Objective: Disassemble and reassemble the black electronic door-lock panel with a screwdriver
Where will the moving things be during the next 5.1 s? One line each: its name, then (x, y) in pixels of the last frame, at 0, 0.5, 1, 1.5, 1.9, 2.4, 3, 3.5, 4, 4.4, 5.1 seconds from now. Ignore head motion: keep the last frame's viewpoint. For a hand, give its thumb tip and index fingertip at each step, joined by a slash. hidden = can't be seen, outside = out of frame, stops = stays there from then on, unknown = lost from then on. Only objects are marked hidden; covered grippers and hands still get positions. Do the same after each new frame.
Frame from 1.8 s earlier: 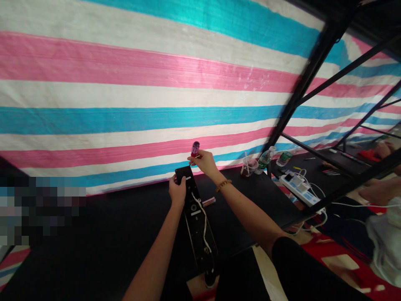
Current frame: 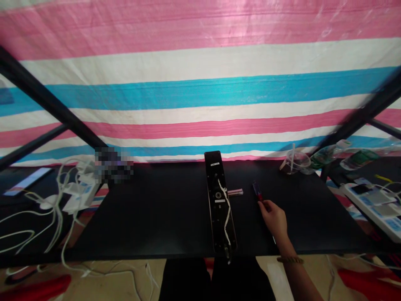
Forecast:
right hand: (259, 202)/(260, 205) (252, 220)/(254, 210) (224, 239)/(221, 237) (226, 241)/(220, 238) (225, 242)/(222, 236) (225, 241)/(222, 237) (230, 183)/(229, 177) (223, 164)/(216, 165) (223, 163)/(217, 167) stops

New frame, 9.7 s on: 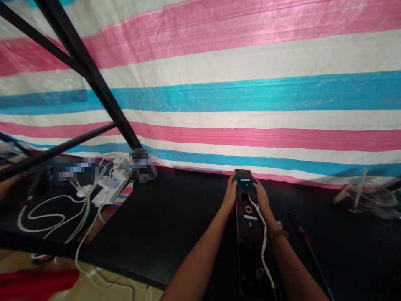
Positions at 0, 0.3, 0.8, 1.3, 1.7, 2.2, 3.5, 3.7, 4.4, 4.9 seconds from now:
right hand: (253, 184)/(250, 177) (253, 184)/(250, 177) (253, 183)/(251, 175) (253, 183)/(251, 176) (253, 183)/(251, 176) (253, 183)/(251, 176) (254, 181)/(248, 185) stops

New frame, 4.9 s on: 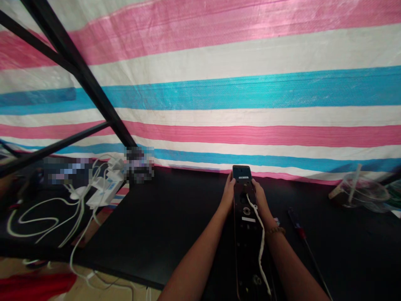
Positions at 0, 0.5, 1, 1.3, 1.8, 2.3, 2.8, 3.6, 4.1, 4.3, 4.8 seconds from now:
left hand: (235, 178)/(234, 171) (235, 178)/(234, 171) (235, 178)/(234, 171) (235, 178)/(234, 170) (235, 179)/(240, 175) (235, 179)/(241, 178) (235, 177)/(233, 172) stops

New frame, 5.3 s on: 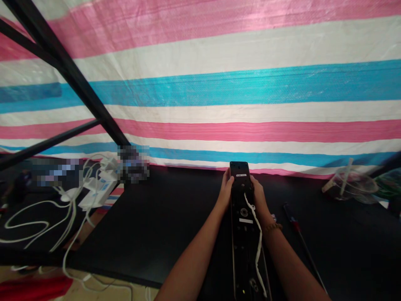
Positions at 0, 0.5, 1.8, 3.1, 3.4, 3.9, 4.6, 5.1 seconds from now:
left hand: (234, 176)/(231, 169) (234, 177)/(239, 174) (232, 177)/(230, 170) stops

